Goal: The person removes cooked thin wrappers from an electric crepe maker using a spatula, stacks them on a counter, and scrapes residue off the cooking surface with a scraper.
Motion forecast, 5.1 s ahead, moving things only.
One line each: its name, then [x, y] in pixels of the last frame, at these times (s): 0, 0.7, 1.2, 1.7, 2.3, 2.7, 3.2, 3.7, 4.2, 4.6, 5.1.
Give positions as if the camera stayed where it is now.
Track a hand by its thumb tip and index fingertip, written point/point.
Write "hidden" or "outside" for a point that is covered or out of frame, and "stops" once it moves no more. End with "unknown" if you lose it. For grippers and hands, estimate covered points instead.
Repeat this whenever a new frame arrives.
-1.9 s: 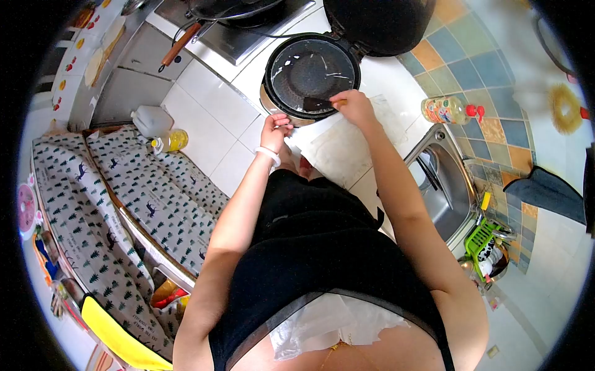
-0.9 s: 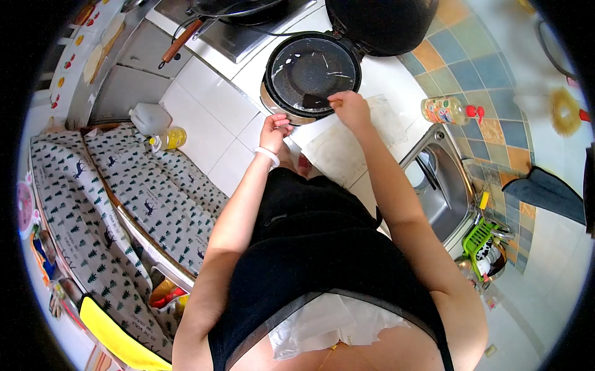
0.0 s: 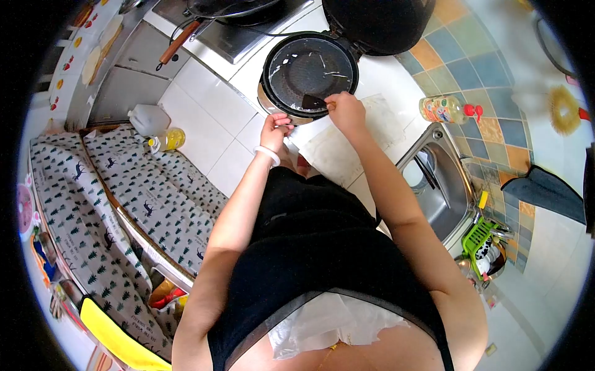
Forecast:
scraper with dark blade and wooden handle: [322, 104] [318, 104] [321, 105] [333, 105] [360, 73] [351, 81] [316, 111] [329, 94] [296, 99] [326, 61] [294, 105]
left hand: [285, 128]/[284, 116] [278, 126]/[269, 112] [281, 126]/[268, 108] [281, 125]/[268, 109] [290, 121]/[279, 101] [293, 118]/[285, 97] [278, 99]/[282, 79] [265, 96]/[274, 75] [266, 94]/[275, 76] [264, 92]/[273, 71] [267, 91]/[277, 71]
right hand: [332, 105]/[328, 101] [330, 109]/[327, 103] [332, 110]/[328, 104] [344, 107]/[342, 102] [372, 79]/[375, 73] [357, 101]/[351, 89] [314, 130]/[314, 116] [326, 119]/[328, 102] [298, 119]/[301, 104] [322, 76]/[328, 63] [288, 130]/[295, 111]

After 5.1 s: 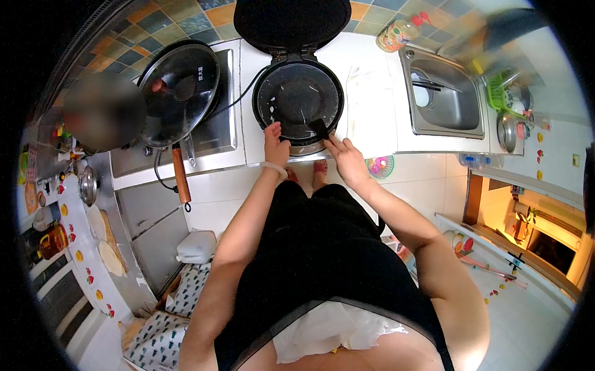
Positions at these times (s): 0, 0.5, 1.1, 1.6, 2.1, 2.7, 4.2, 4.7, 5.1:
scraper with dark blade and wooden handle: [324, 134] [318, 93] [325, 124] [298, 73] [281, 118] [289, 85] [279, 85] [292, 105] [294, 108]
left hand: [287, 144]/[277, 123] [287, 143]/[280, 117] [291, 144]/[285, 116] [275, 146]/[265, 121] [272, 145]/[260, 121] [268, 147]/[258, 122] [267, 145]/[257, 121] stops
right hand: [338, 155]/[329, 138] [331, 111]/[322, 95] [340, 149]/[332, 130] [298, 92]/[297, 80] [301, 130]/[283, 119] [300, 98]/[294, 84] [293, 96]/[281, 89] [308, 113]/[296, 105] [310, 120]/[300, 110]

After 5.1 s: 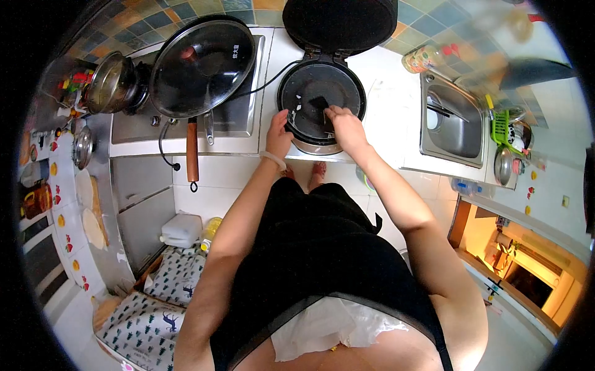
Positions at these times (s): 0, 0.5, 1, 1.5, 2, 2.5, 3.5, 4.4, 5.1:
scraper with dark blade and wooden handle: [324, 108] [316, 107] [317, 128] [320, 114] [319, 123] [327, 119] [354, 128] [361, 116] [344, 104]
left hand: [291, 136]/[287, 111] [293, 137]/[290, 112] [293, 144]/[289, 119] [297, 148]/[292, 122] [309, 153]/[296, 131] [322, 165]/[305, 144] [318, 157]/[311, 153] [319, 154]/[316, 153] [320, 152]/[316, 151]
right hand: [338, 122]/[329, 111] [331, 124]/[322, 110] [334, 147]/[324, 132] [337, 131]/[326, 117] [336, 134]/[326, 127] [342, 125]/[331, 120] [380, 129]/[362, 127] [375, 114]/[371, 107] [347, 91]/[349, 84]

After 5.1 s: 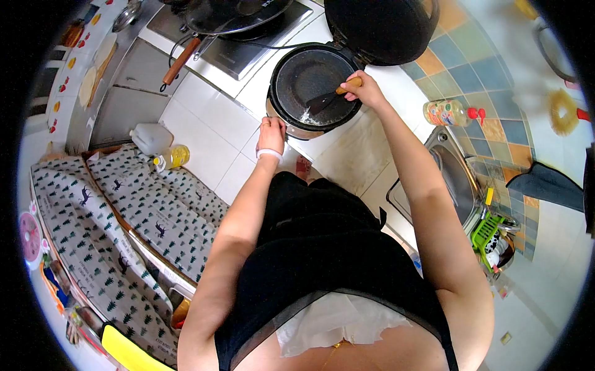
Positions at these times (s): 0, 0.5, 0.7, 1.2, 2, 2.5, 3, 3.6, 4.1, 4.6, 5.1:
scraper with dark blade and wooden handle: [331, 96] [320, 97] [319, 95] [320, 96] [314, 93] [312, 95] [314, 94] [324, 88] [335, 102] [311, 99] [341, 110]
left hand: [282, 127]/[280, 124] [282, 127]/[281, 126] [276, 129]/[274, 127] [287, 131]/[282, 132] [281, 143]/[283, 138] [268, 131]/[274, 129] [273, 116]/[281, 113] [276, 110]/[286, 104] [264, 120]/[275, 113] [263, 123]/[271, 116] [261, 123]/[270, 116]
right hand: [341, 85]/[348, 82] [326, 85]/[332, 81] [325, 84]/[328, 80] [326, 85]/[328, 83] [318, 81]/[319, 80] [321, 86]/[323, 84] [330, 83]/[330, 84] [341, 81]/[344, 76] [345, 92]/[348, 90] [325, 91]/[330, 88] [360, 113]/[354, 107]

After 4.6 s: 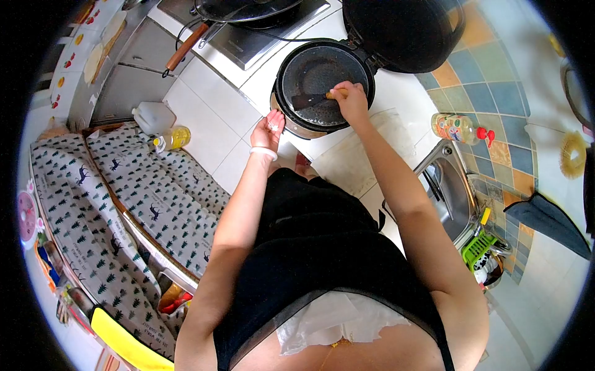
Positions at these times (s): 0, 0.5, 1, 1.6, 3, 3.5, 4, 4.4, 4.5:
scraper with dark blade and wooden handle: [317, 98] [346, 116] [351, 123] [307, 103] [300, 95] [293, 96] [288, 98] [302, 79] [308, 81]
left hand: [265, 118]/[275, 111] [263, 117]/[273, 111] [262, 117]/[273, 111] [259, 117]/[269, 110] [248, 106]/[260, 101] [249, 69]/[261, 69] [262, 62]/[272, 66] [269, 58]/[278, 62] [271, 58]/[280, 62]
right hand: [333, 92]/[339, 89] [366, 121]/[361, 114] [372, 136]/[359, 124] [320, 125]/[314, 107] [307, 114]/[307, 100] [299, 115]/[299, 101] [290, 119]/[295, 105] [307, 102]/[309, 86] [317, 104]/[317, 87]

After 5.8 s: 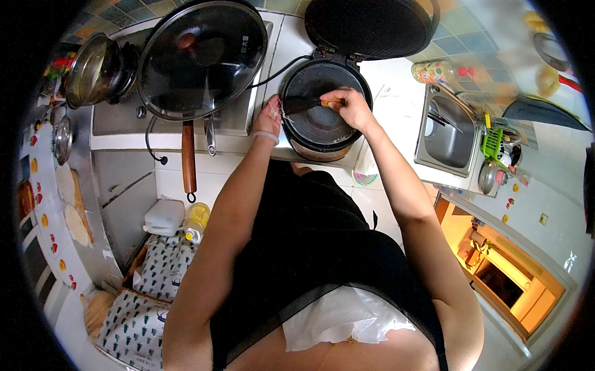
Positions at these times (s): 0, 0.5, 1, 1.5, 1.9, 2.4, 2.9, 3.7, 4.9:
scraper with dark blade and wooden handle: [312, 103] [318, 104] [317, 110] [312, 104] [319, 106] [317, 108] [313, 105] [307, 137] [327, 127]
right hand: [332, 106]/[323, 98] [339, 109]/[330, 103] [337, 113]/[329, 107] [332, 108]/[321, 101] [339, 113]/[330, 106] [334, 116]/[326, 105] [336, 112]/[325, 101] [319, 147]/[322, 140] [338, 138]/[339, 131]

